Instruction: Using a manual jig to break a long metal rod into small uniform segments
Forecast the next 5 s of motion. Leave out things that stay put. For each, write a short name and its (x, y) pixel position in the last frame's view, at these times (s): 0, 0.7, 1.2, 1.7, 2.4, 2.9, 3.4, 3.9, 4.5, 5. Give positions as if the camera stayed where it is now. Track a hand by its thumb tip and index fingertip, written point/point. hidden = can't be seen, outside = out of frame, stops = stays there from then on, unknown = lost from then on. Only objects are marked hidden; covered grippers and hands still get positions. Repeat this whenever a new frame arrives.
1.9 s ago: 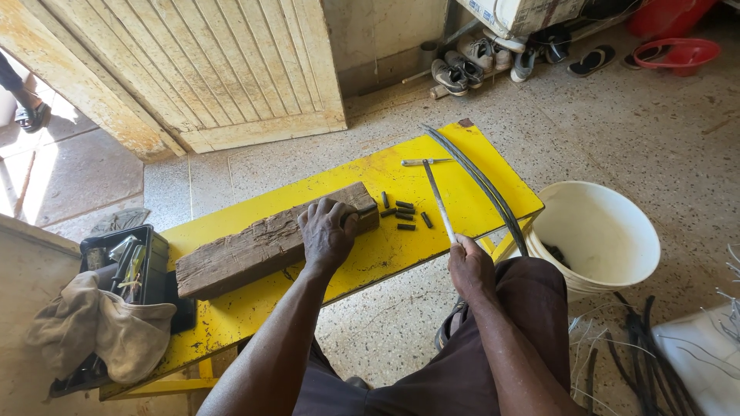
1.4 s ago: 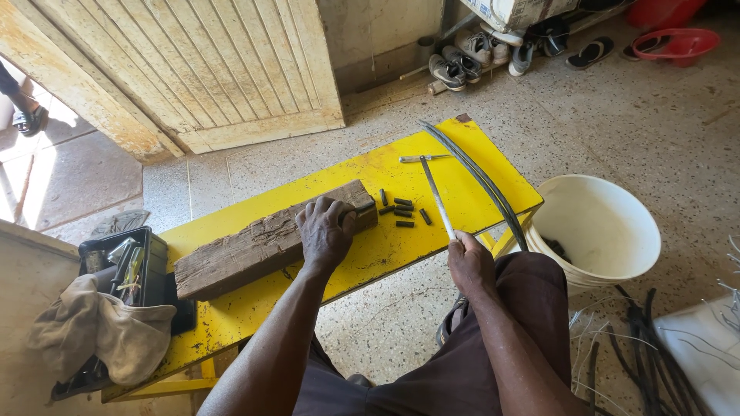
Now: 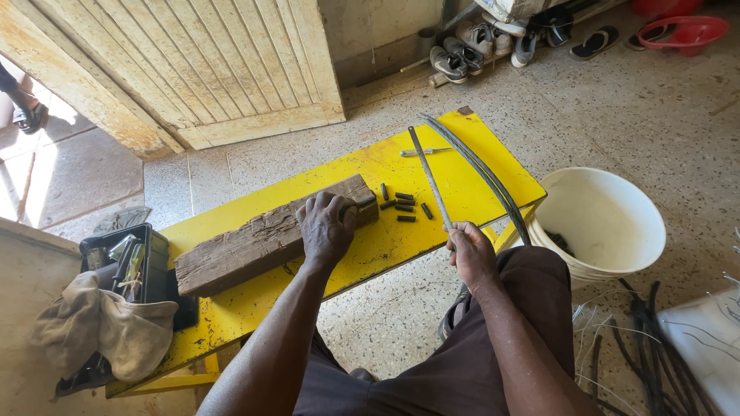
hacksaw blade: (430, 179) (444, 187) (374, 200) (354, 197) (346, 188) (343, 184) (342, 182) (340, 179) (346, 186) (346, 187)
right hand: (454, 233)/(446, 226) (461, 245)/(466, 218) (404, 252)/(401, 232) (387, 255)/(377, 228) (366, 223)/(358, 201) (364, 217)/(355, 197) (358, 215)/(355, 196) (363, 213)/(355, 197) (371, 224)/(359, 203) (375, 231)/(366, 208)

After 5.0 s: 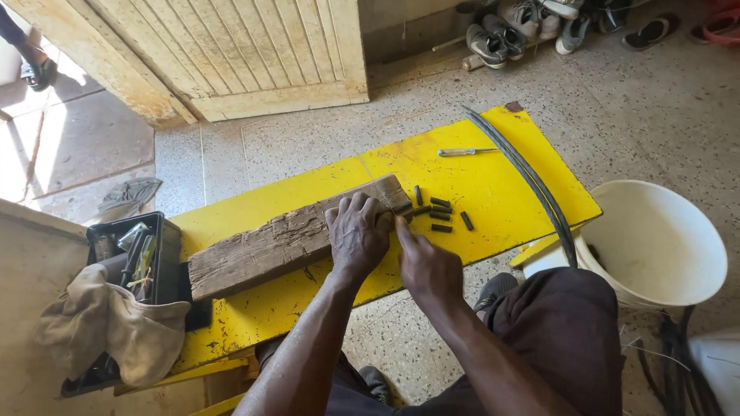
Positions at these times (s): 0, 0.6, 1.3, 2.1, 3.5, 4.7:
right hand: (410, 246)/(401, 219) (426, 279)/(415, 249) (402, 230)/(389, 202) (418, 268)/(411, 235) (414, 258)/(406, 229) (423, 272)/(412, 243)

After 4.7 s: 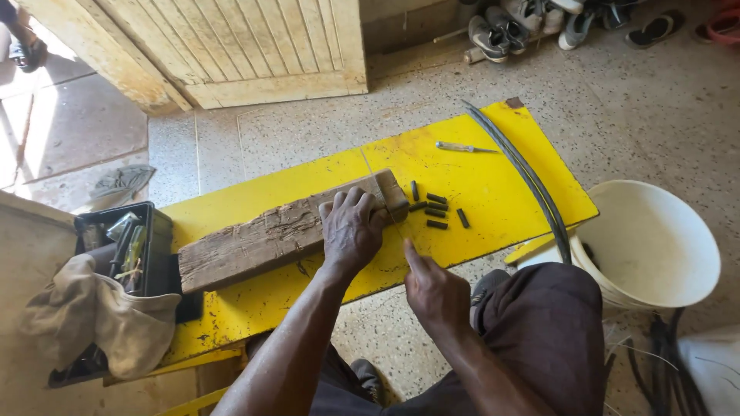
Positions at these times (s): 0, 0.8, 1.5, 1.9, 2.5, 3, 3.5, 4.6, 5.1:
hacksaw blade: (383, 195) (473, 200) (487, 180) (484, 177) (483, 180) (482, 180) (481, 183) (472, 184) (392, 193)
left hand: (385, 214)/(375, 215) (384, 217)/(379, 215) (381, 215)/(385, 211) (379, 218)/(388, 208) (372, 209)/(382, 200) (377, 217)/(387, 202) (378, 212)/(383, 196) (384, 217)/(388, 206) (386, 218)/(385, 208)
right hand: (416, 269)/(407, 241) (484, 251)/(488, 222) (501, 245)/(503, 223) (499, 242)/(501, 222) (499, 245)/(501, 226) (499, 245)/(500, 225) (498, 246)/(499, 226) (493, 248)/(492, 227) (435, 259)/(425, 230)

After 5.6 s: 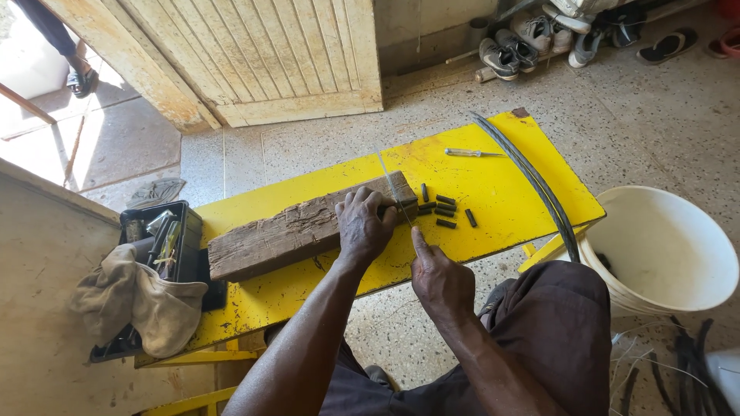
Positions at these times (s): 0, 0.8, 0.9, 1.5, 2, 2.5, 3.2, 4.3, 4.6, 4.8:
hacksaw blade: (395, 194) (390, 185) (394, 192) (396, 195) (397, 196) (396, 195) (388, 181) (393, 190) (392, 188) (389, 183)
right hand: (422, 257)/(413, 228) (412, 230)/(405, 206) (417, 248)/(411, 221) (424, 261)/(416, 233) (427, 264)/(417, 234) (429, 263)/(419, 235) (407, 219)/(397, 196) (423, 255)/(414, 229) (423, 255)/(412, 225) (412, 235)/(404, 206)

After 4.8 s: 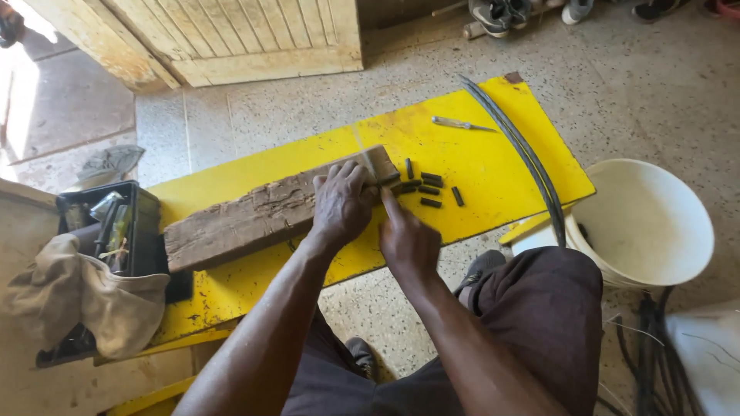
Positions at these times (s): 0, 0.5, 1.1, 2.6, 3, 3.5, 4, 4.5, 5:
hacksaw blade: (369, 162) (373, 164) (372, 161) (371, 166) (440, 132) (474, 130) (435, 164) (433, 164) (422, 164)
short dark metal rod: (386, 180) (388, 185) (388, 181) (379, 189) (358, 191) (358, 190) (383, 180) stops
left hand: (376, 193)/(367, 189) (375, 194)/(366, 189) (376, 193)/(368, 188) (375, 189)/(371, 181) (332, 206)/(340, 176) (341, 195)/(344, 183) (373, 189)/(372, 181) (368, 182)/(369, 168) (376, 189)/(376, 182)
right hand: (394, 219)/(386, 188) (395, 222)/(387, 191) (397, 224)/(391, 195) (396, 225)/(398, 225) (444, 197)/(449, 189) (481, 202)/(467, 199) (449, 224)/(449, 208) (449, 221)/(447, 204) (441, 228)/(441, 196)

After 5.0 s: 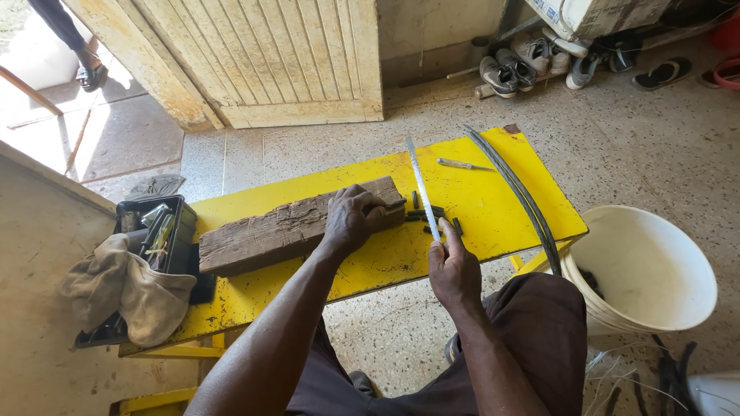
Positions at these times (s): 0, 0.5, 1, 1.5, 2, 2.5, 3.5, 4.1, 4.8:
hacksaw blade: (423, 191) (384, 196) (382, 197) (381, 192) (382, 192) (379, 186) (377, 184) (384, 190) (380, 186)
right hand: (438, 247)/(440, 220) (414, 257)/(405, 228) (409, 263)/(399, 230) (403, 255)/(398, 226) (406, 259)/(399, 231) (407, 247)/(399, 214) (391, 223)/(384, 197) (405, 258)/(398, 225) (399, 237)/(392, 209)

